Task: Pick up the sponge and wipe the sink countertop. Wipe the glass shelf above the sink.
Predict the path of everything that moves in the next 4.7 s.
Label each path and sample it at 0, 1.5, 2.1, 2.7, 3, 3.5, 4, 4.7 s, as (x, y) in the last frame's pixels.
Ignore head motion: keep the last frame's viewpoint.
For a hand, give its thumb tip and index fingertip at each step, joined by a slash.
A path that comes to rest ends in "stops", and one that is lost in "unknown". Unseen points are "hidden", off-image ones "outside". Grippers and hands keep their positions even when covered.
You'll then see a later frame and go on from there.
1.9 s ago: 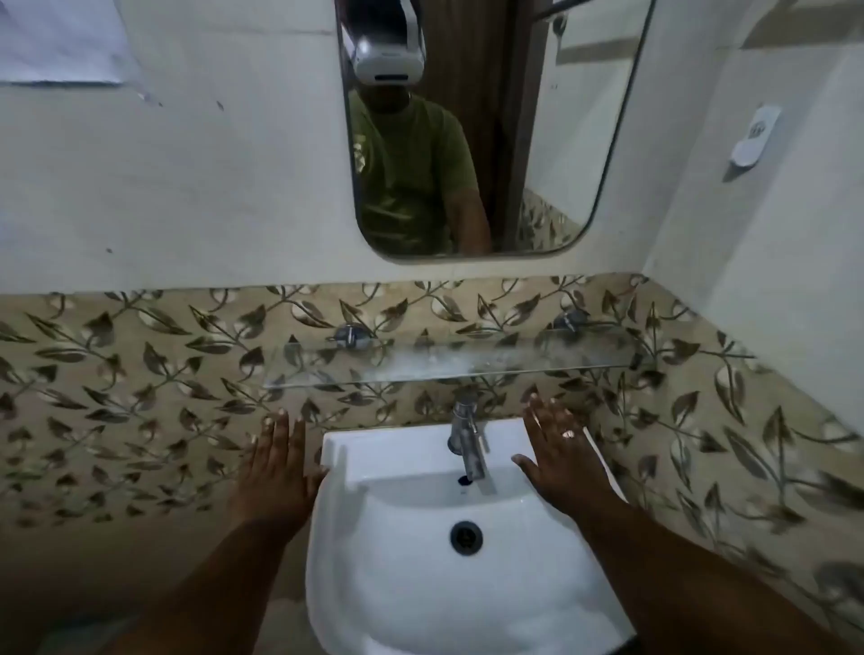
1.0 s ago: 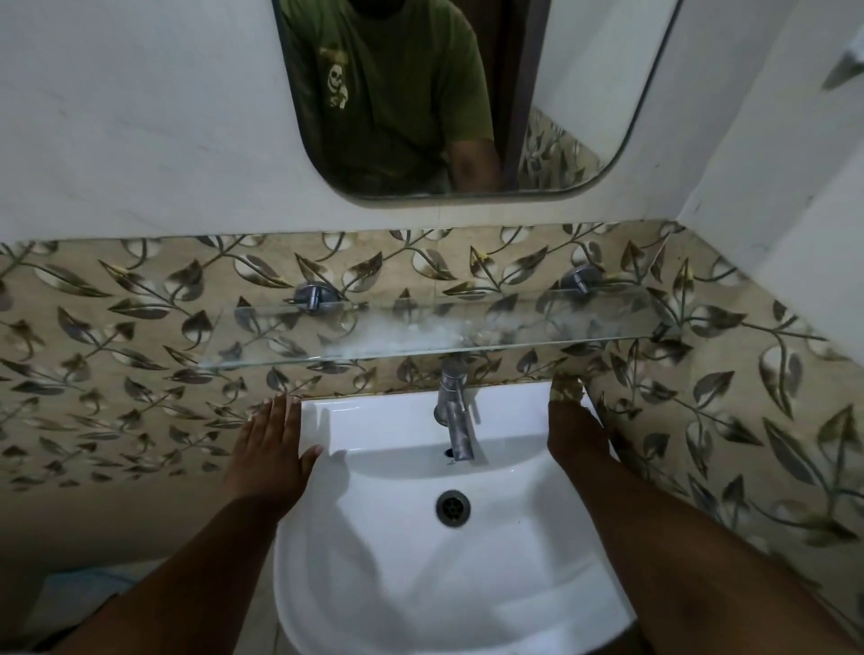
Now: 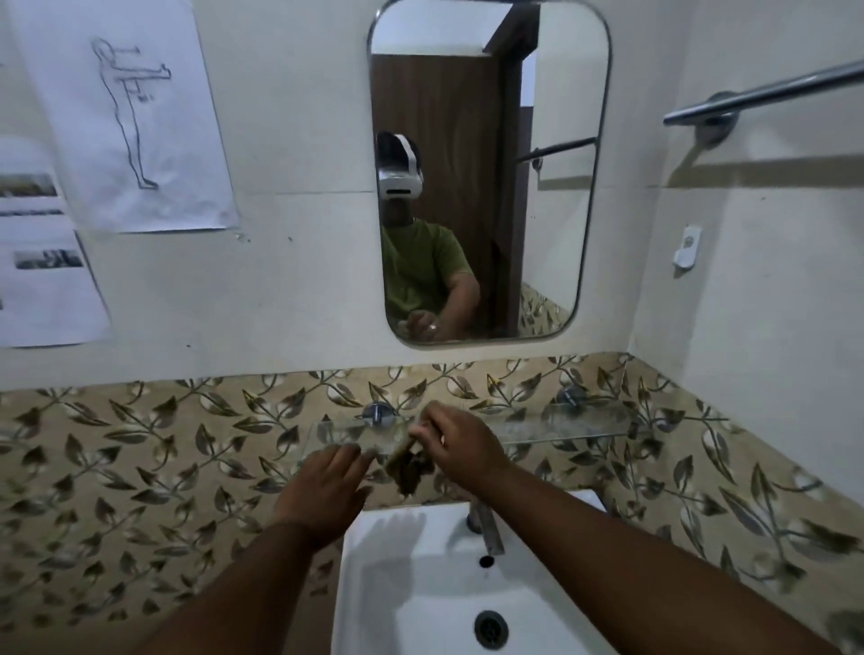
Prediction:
yellow-green sponge cloth: (408, 462) (404, 427) (416, 424) (419, 425) (444, 424) (451, 418) (469, 415) (487, 416)
left hand: (361, 500)/(362, 460) (363, 464)/(351, 413) (364, 470)/(351, 414) stops
right hand: (412, 424)/(421, 429) (366, 448)/(387, 415) (373, 442)/(405, 411) (376, 451)/(409, 419) (406, 449)/(430, 410) (415, 438)/(439, 406) (431, 432)/(456, 405) (461, 445)/(472, 408)

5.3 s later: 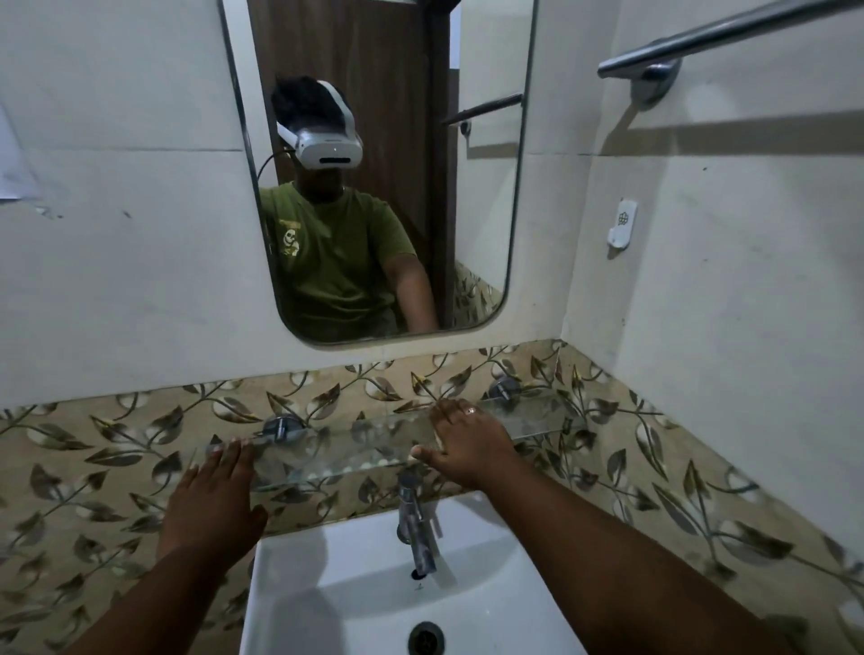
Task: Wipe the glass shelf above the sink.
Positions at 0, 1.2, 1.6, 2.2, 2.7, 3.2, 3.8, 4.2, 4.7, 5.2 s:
yellow-green sponge cloth: (451, 416) (479, 411) (485, 409) (506, 393) hidden hidden hidden (540, 382) (539, 383) (551, 395)
right hand: (410, 445)/(434, 402) (463, 427)/(458, 402) (459, 422)/(466, 395) (488, 408)/(497, 386) (517, 423)/(513, 423) (534, 404)/(528, 407) (532, 399)/(530, 393) (557, 408)/(529, 401) (551, 402)/(540, 400) (561, 412)/(556, 413)

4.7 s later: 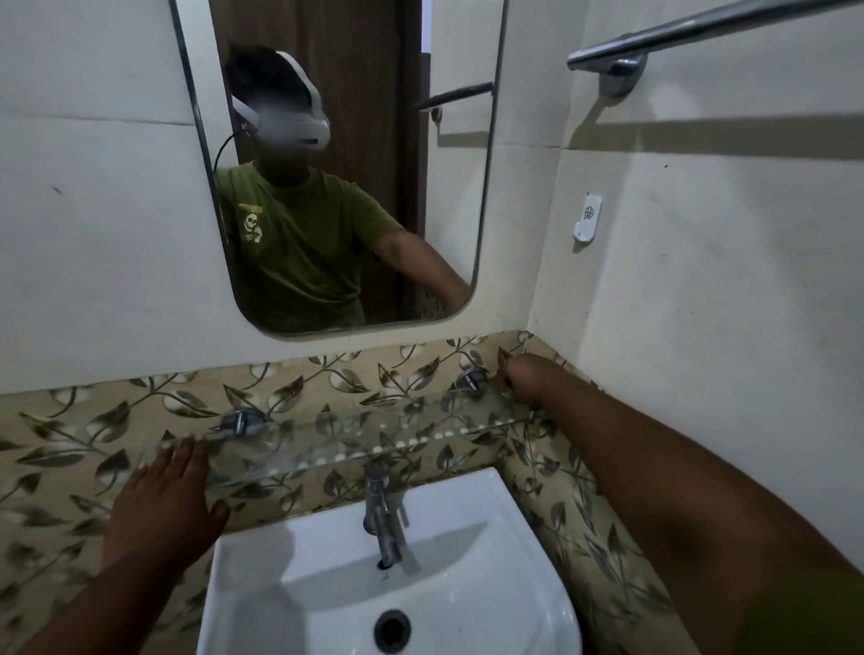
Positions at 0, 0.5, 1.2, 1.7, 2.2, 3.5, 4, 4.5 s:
yellow-green sponge cloth: (508, 375) (519, 387) (510, 370) (509, 380) (499, 373) (487, 372) (483, 363) (452, 371)
right hand: (519, 394)/(508, 392) (528, 404)/(524, 405) (530, 406)/(511, 380) (526, 400)/(498, 375) (504, 393)/(497, 390) (471, 376)/(495, 375) (476, 353)/(491, 370) (442, 371)/(453, 358)

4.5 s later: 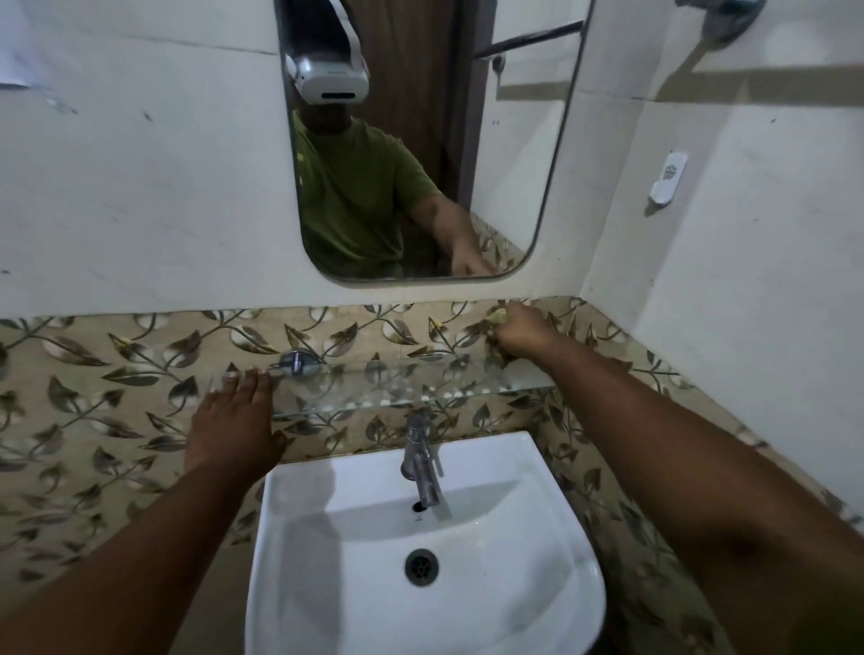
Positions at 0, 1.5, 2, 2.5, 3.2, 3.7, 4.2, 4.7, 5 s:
yellow-green sponge cloth: (499, 330) (344, 371) (388, 370) (415, 361) (447, 363) (466, 358) (485, 351) (501, 353) (522, 353)
left hand: (283, 438)/(260, 373) (270, 429)/(255, 371) (270, 428)/(254, 374) (267, 437)/(253, 378) (264, 441)/(253, 380) (262, 434)/(258, 380) (260, 443)/(259, 387) (263, 448)/(259, 389) (261, 458)/(255, 401)
right hand: (490, 329)/(500, 318) (277, 408)/(307, 366) (323, 402)/(357, 360) (364, 382)/(387, 355) (400, 389)/(417, 356) (429, 377)/(442, 351) (448, 364)/(460, 345) (463, 374)/(470, 352) (485, 375)/(484, 355)

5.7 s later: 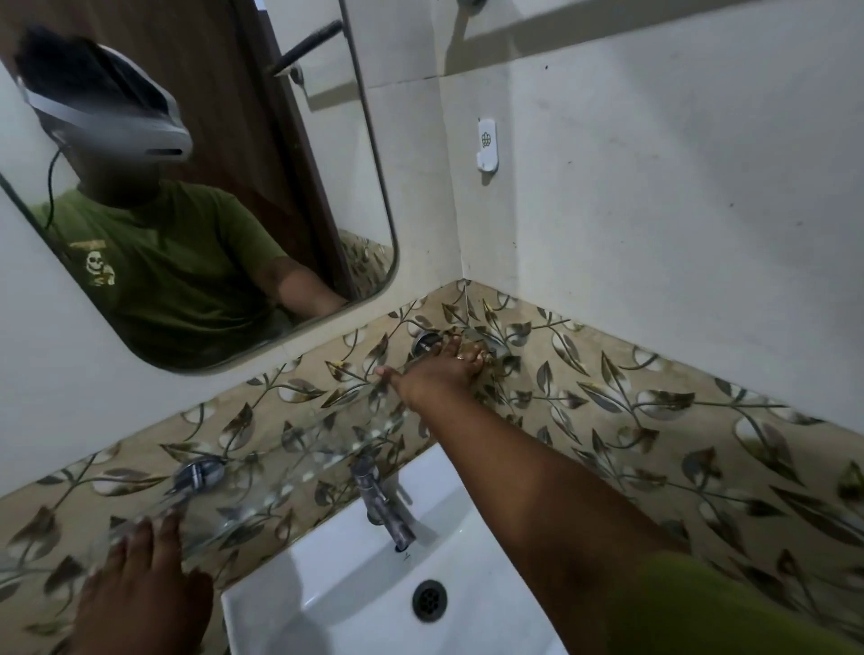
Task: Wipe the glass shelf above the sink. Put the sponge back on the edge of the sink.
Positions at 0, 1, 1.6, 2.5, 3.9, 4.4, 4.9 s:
yellow-green sponge cloth: (462, 357) hidden (386, 499) (228, 515) (320, 448) (359, 425) (409, 405)
left hand: (202, 626)/(169, 554) (196, 598)/(163, 532) (197, 579)/(155, 512) (164, 606)/(154, 509) (171, 609)/(153, 513) (171, 608)/(154, 507) (180, 602)/(146, 506)
right hand: (379, 365)/(445, 345) (482, 348)/(483, 338) (408, 480)/(378, 476) (278, 487)/(208, 509) (377, 418)/(309, 428) (422, 405)/(366, 438) (479, 387)/(426, 418)

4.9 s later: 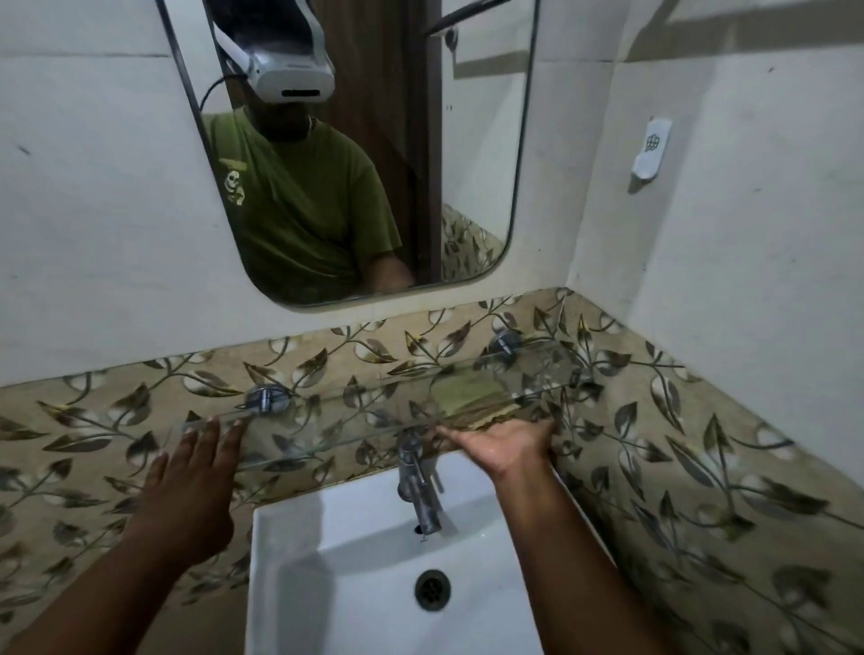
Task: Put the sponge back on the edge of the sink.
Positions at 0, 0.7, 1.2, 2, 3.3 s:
yellow-green sponge cloth: (474, 401) (536, 383) (558, 376) (284, 469) (515, 440)
left hand: (228, 508)/(223, 415) (237, 517)/(229, 416) (233, 515)/(232, 418) (219, 505)/(226, 421) (222, 531)/(229, 429)
right hand: (553, 407)/(486, 419) (601, 404)/(546, 390) (606, 405)/(560, 379) (355, 427)/(267, 436) (535, 451)/(519, 445)

